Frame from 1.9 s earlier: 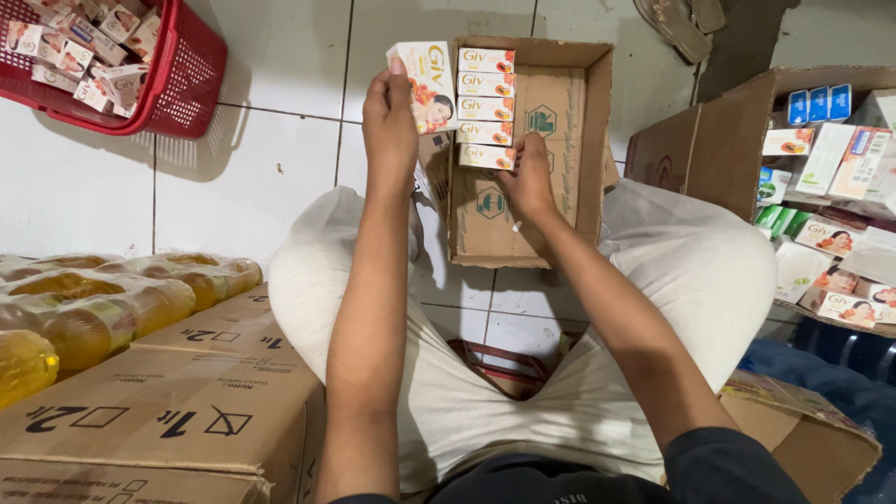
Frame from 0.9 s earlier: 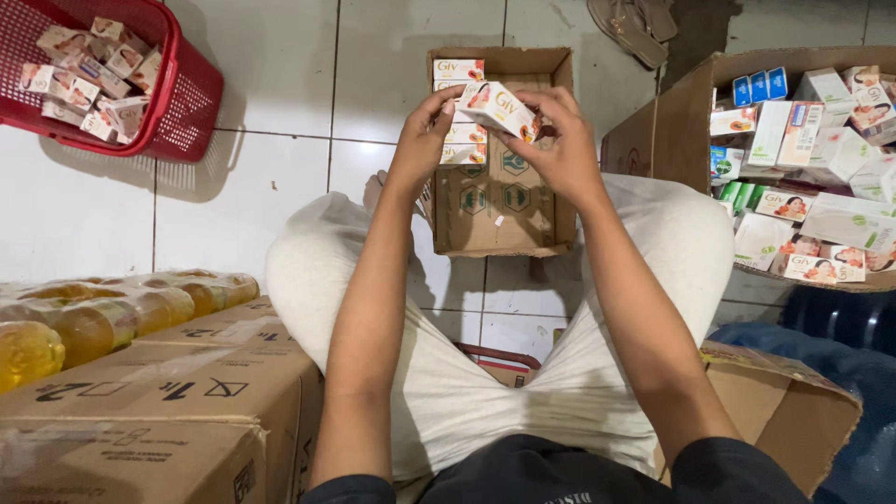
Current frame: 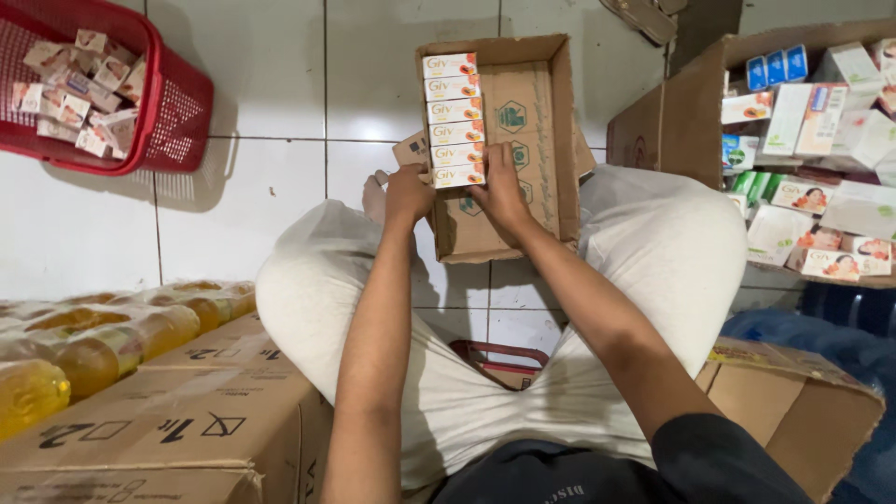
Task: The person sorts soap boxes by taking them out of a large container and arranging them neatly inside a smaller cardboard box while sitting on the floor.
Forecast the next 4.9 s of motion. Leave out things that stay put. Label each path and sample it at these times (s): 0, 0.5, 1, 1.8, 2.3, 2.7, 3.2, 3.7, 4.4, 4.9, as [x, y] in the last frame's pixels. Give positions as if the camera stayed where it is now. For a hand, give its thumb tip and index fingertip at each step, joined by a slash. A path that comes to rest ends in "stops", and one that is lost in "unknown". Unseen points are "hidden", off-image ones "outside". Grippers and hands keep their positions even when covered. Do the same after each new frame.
white Giv soap box: hidden hidden hidden hidden hidden hidden hidden hidden [751, 88] [682, 68]
white and green soap boxes: hidden hidden [883, 203] [883, 203] [868, 213] outside outside stops
pink soap box with barcode: [822, 119] [822, 119] [822, 119] [822, 119] [822, 119] [822, 119] [822, 119] [846, 127] outside hidden
left hand: [428, 183]/[427, 166] [550, 159]/[558, 105] [830, 206]/outside [825, 187]/[856, 171] [825, 189]/[851, 172] [817, 173]/[847, 147] [775, 131]/[779, 109] [794, 97]/[794, 112] [778, 75]/[753, 40] [709, 40]/[660, 29]
right hand: [469, 188]/[482, 156] [565, 131]/[587, 67] outside [826, 266]/outside [833, 257]/outside outside [866, 113]/outside [862, 165]/outside [867, 146]/outside [773, 135]/[800, 71]

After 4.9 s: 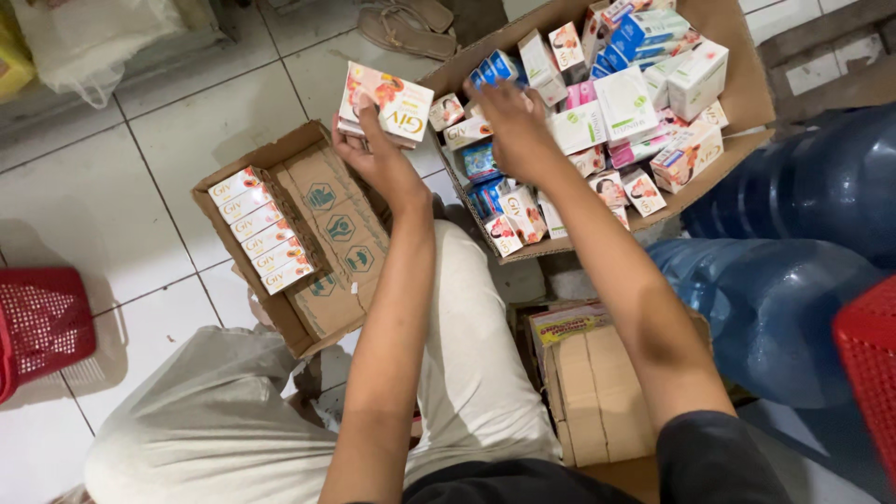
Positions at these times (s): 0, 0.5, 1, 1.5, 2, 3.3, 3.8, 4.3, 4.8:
white Giv soap box: hidden hidden hidden [482, 74] [414, 208] [282, 328] [275, 327] [273, 314] [234, 352]
white Giv soap box: [388, 102] [431, 85] [395, 79] [416, 96] [344, 178] [119, 324] [118, 329] [137, 323] [188, 314]
white Giv soap box: [375, 129] [406, 112] [368, 135] [381, 118] [303, 199] [81, 366] [85, 365] [101, 355] [145, 334]
left hand: [367, 107]/[345, 106] [411, 96]/[365, 85] [365, 114]/[325, 129] [376, 105]/[351, 101] [299, 194]/[269, 169] [79, 351]/[43, 353] [80, 351]/[46, 347] [102, 342]/[67, 338] [147, 329]/[120, 309]
right hand: [498, 132]/[476, 81] [502, 80]/[498, 66] [455, 120]/[443, 94] [474, 151]/[465, 117] [449, 205]/[459, 163] [323, 307]/[301, 298] [302, 318]/[305, 290] [306, 301]/[287, 281] [274, 252]/[264, 239]

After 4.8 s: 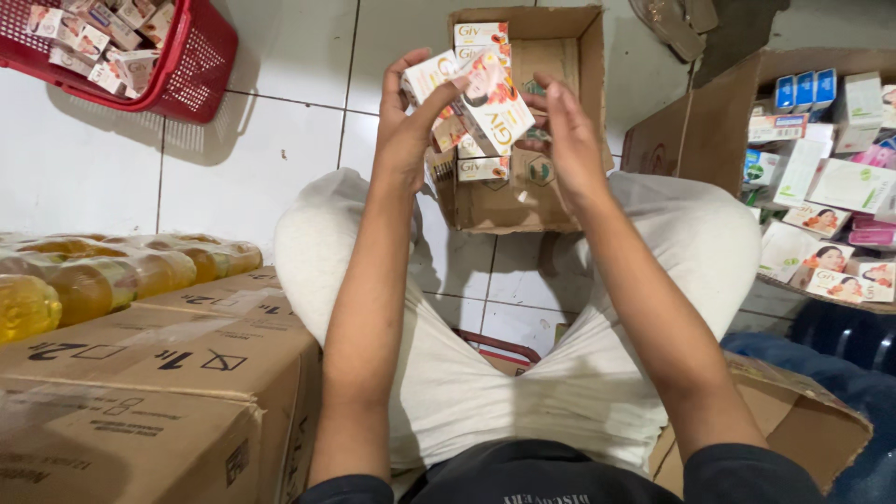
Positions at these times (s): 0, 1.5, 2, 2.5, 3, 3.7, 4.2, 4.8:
white Giv soap box: [494, 102] [539, 132] [480, 198] [482, 186] stops
white Giv soap box: [437, 92] [477, 122] [403, 96] [404, 96] [480, 114] [522, 96] [512, 101] [525, 162]
left hand: [458, 89]/[426, 53] [500, 117]/[471, 72] [401, 73]/[377, 59] [402, 68]/[384, 54] [474, 93]/[469, 57] [511, 137]/[505, 76] [495, 129]/[499, 67] [462, 147]/[454, 112]
right hand: [556, 106]/[541, 89] [569, 112]/[540, 112] [485, 214]/[461, 170] [491, 200]/[521, 144] [500, 146]/[501, 114] [513, 143]/[527, 85] [548, 137]/[569, 51] [519, 186]/[522, 148]

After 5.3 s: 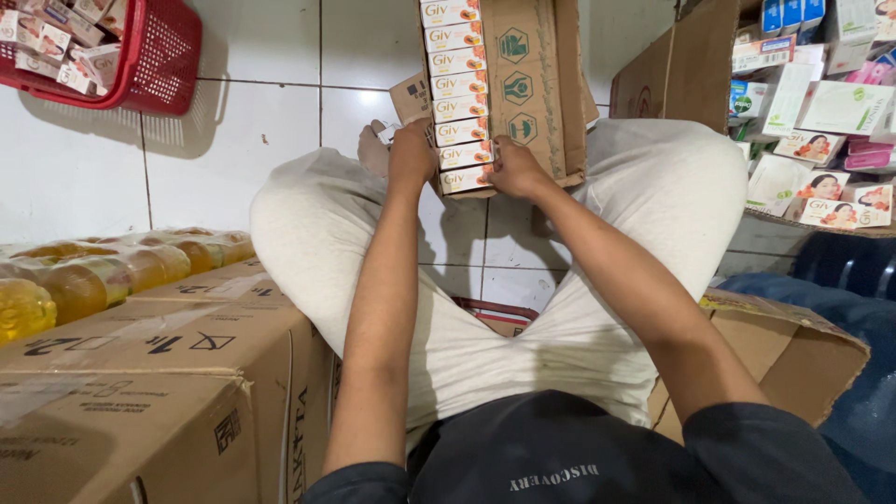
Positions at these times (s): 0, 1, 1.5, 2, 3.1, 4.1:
left hand: [435, 149]/[433, 120] [459, 112]/[446, 65] [472, 104]/[450, 64] [478, 105]/[462, 60] [843, 153]/[881, 114] [881, 89]/[868, 62]
right hand: [486, 179]/[495, 145] [476, 101]/[492, 75] [493, 53]/[482, 58] [528, 35]/[535, 17] [864, 219]/outside outside

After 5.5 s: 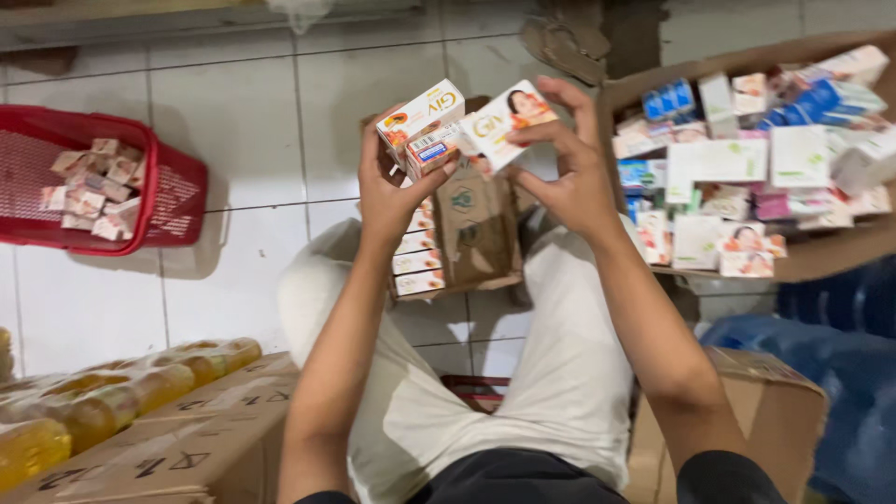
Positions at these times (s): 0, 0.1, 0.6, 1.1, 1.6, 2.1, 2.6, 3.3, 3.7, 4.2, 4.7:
white Giv soap box: [507, 126] [446, 115] [419, 126] [437, 113] [463, 114] [428, 112] stops
white Giv soap box: [437, 148] [396, 144] [385, 123] [396, 135] [380, 137] [401, 188] [399, 186] [399, 163] [405, 154] [403, 129] [403, 123]
white Giv soap box: [420, 115] [383, 116] [362, 99] [361, 120] [337, 123] [379, 172] [374, 173] [370, 149] [380, 135] [377, 125] [380, 153]
left hand: [450, 169]/[406, 111] [412, 163]/[374, 120] [389, 139]/[358, 107] [380, 128]/[353, 120] [358, 134]/[333, 126] [400, 179]/[371, 170] [397, 175]/[367, 168] [389, 154]/[366, 144] [371, 142]/[375, 139] [351, 140]/[357, 129] [395, 156]/[380, 139]
right hand: [504, 174]/[514, 141] [457, 177]/[459, 138] [438, 141]/[438, 96] [482, 102]/[466, 111] [481, 139]/[501, 110] [454, 130]/[457, 106] [462, 133]/[472, 123] [454, 125]/[468, 114] [411, 156]/[408, 132] [422, 145]/[414, 107] [400, 146]/[406, 109]

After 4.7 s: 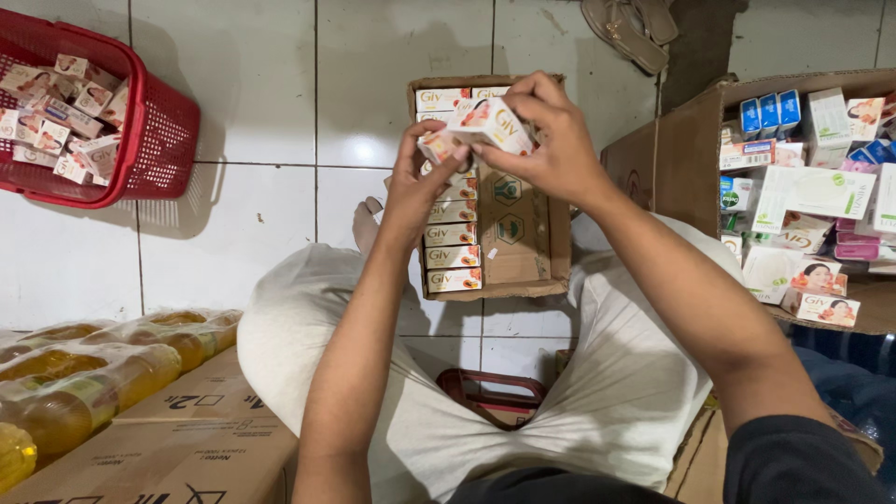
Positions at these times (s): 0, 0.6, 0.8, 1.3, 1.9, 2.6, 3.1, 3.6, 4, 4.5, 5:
white Giv soap box: [441, 147] [424, 136] [413, 134] [420, 131] [439, 140] [438, 146] [490, 141] [503, 140] [348, 211] stops
left hand: [461, 155]/[441, 129] [422, 141]/[400, 129] [419, 142]/[399, 130] [429, 145]/[411, 126] [435, 152]/[468, 157] [450, 175]/[444, 140] [448, 238]/[452, 177] [452, 237]/[458, 177] [451, 228]/[454, 184] [356, 194]/[306, 145] [139, 233]/[68, 210]
right hand: [480, 151]/[495, 105] [512, 145]/[516, 109] [513, 146]/[536, 94] [502, 135]/[524, 111] [469, 145]/[469, 126] [477, 128]/[482, 128] [508, 145]/[504, 124] [502, 156]/[527, 130] [503, 150]/[532, 113] [383, 150]/[380, 97] [199, 235]/[129, 189]

